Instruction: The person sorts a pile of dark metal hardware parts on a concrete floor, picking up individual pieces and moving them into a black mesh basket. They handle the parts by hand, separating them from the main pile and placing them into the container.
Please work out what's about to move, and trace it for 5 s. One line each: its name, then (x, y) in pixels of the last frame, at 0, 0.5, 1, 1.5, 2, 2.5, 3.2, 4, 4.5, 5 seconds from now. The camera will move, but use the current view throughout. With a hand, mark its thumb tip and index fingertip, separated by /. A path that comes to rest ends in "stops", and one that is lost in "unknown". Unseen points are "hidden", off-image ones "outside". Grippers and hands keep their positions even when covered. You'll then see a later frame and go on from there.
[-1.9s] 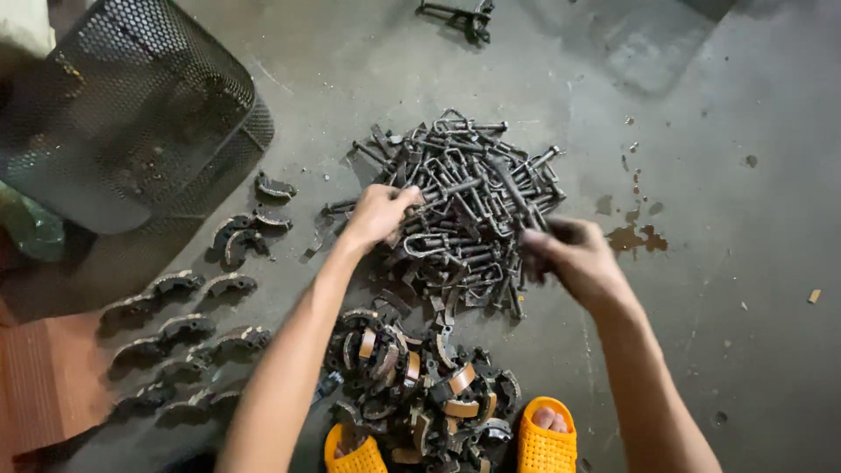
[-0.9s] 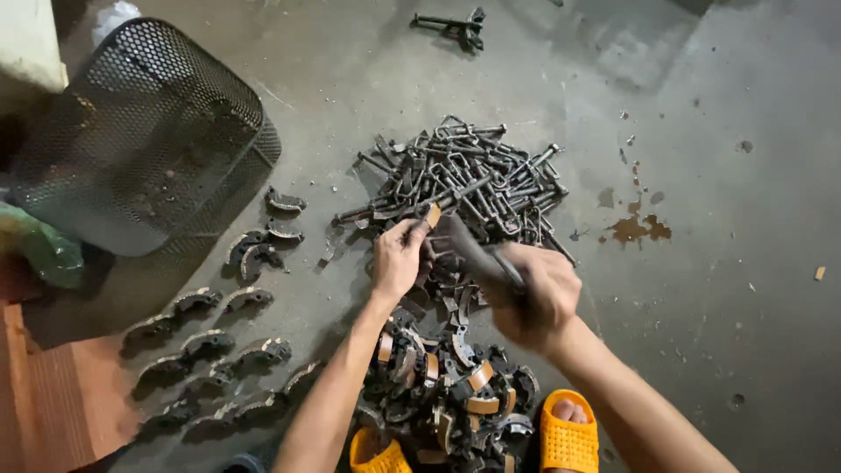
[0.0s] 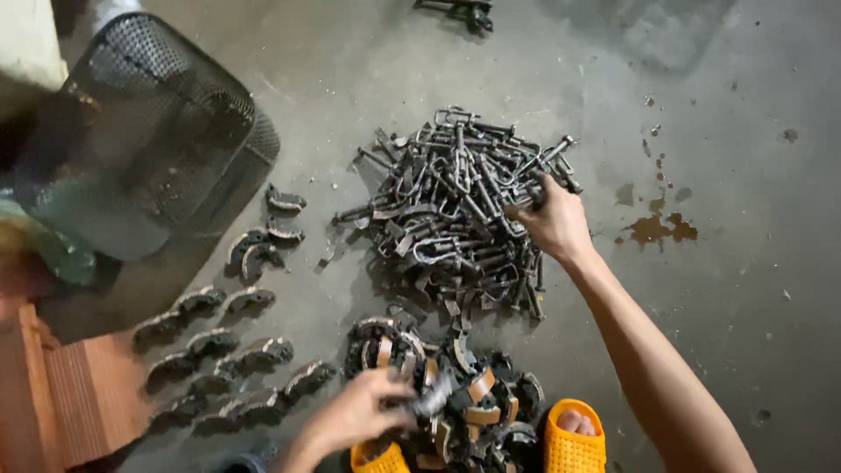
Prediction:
bolt clamp with brake shoe: (460, 12) (460, 12) (476, 22) (475, 26) (379, 212) (434, 255) (460, 257) (417, 204) (401, 222) (400, 194)
left hand: (411, 426)/(418, 406) (442, 150)/(428, 148) (500, 66)/(485, 54) (483, 75)/(482, 64) (372, 206)/(378, 208) (435, 263)/(423, 244) (470, 280)/(445, 246) (370, 191)/(390, 215) (409, 218)/(404, 238) (416, 216)/(403, 221)
right hand: (506, 215)/(536, 176) (526, 227)/(530, 194) (538, 216)/(537, 181) (534, 210)/(535, 178) (549, 177)/(552, 165) (469, 234)/(477, 236) (481, 226)/(482, 226) (473, 208)/(473, 194) (469, 226)/(465, 217) (504, 148)/(503, 197)

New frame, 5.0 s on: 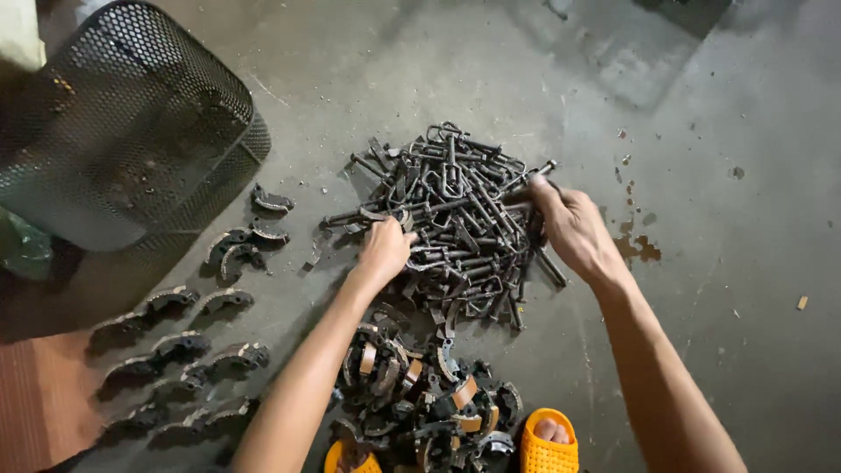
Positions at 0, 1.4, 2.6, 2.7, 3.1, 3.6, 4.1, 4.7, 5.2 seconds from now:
large bunch of metal bolt clamps: hidden hidden hidden hidden (469, 237) (487, 226) (479, 215) (494, 166) (518, 174)
heap of dark metal bolt clamps: (453, 221) (453, 221) (453, 221) (453, 221) (480, 201) (477, 204) (464, 223) (445, 258) (445, 258)
left hand: (416, 240)/(402, 246) (391, 354)/(393, 342) (443, 213)/(397, 204) (443, 215)/(397, 205) (452, 219)/(413, 214) (495, 218)/(453, 214) (469, 209)/(449, 222) (451, 173)/(458, 179) (446, 190)/(462, 204)
right hand: (519, 174)/(515, 221) (508, 247)/(517, 239) (518, 245)/(547, 251) (519, 244)/(548, 255) (507, 254)/(528, 260) (494, 239)/(526, 244) (470, 236)/(489, 230) (470, 209)/(485, 200) (475, 234)/(497, 233)

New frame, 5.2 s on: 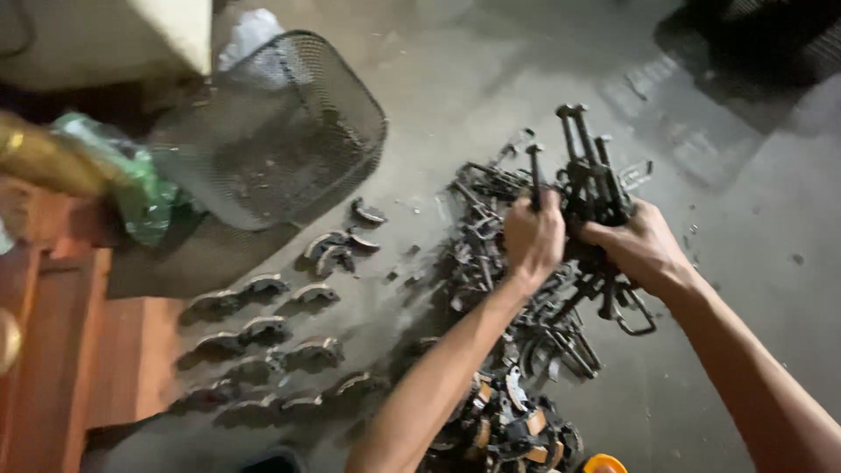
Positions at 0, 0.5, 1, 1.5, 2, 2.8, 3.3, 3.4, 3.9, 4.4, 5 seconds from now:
large bunch of metal bolt clamps: (587, 204) (425, 51) (310, 165) stops
small bunch of metal bolt clamps: hidden hidden hidden hidden (565, 330) (521, 328) (492, 261) (452, 216) (326, 133) hidden hidden
heap of dark metal bolt clamps: (513, 276) (513, 276) (513, 276) (531, 227) (539, 211) (531, 204) (531, 204) (531, 204) (531, 204) (531, 204) (528, 211)
small curved metal strip: hidden hidden hidden hidden hidden hidden (576, 380) (576, 380) (576, 380) (565, 374) (594, 164)
small flat metal strip: hidden hidden hidden hidden hidden hidden hidden (474, 307) (474, 307) (466, 311) (455, 220)
left hand: (548, 195)/(553, 212) (346, 49)/(375, 59) (336, 177)/(331, 171) (502, 347)/(497, 268) (464, 273)/(489, 242) (528, 346)/(507, 336) (498, 282)/(492, 274) (470, 239)/(464, 235) (337, 194)/(337, 205) (459, 324)/(457, 311) (469, 227)/(439, 230)
right hand: (570, 235)/(589, 237) (389, 95)/(402, 71) (449, 157)/(456, 123) (537, 340)/(511, 281) (521, 267)/(504, 247) (521, 353)/(541, 347) (513, 297)/(500, 268) (481, 245)/(471, 229) (464, 152)/(459, 145) (570, 395)/(561, 382) (575, 184)/(576, 176)

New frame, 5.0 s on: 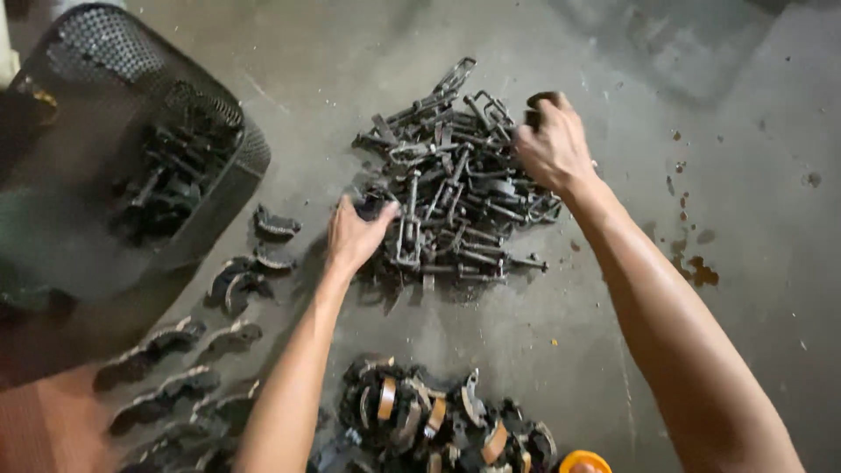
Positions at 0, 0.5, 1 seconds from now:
left hand: (392, 205)/(363, 207) (421, 220)/(384, 234) (431, 219)/(383, 228)
right hand: (524, 124)/(526, 108) (468, 176)/(504, 134) (487, 188)/(518, 159)

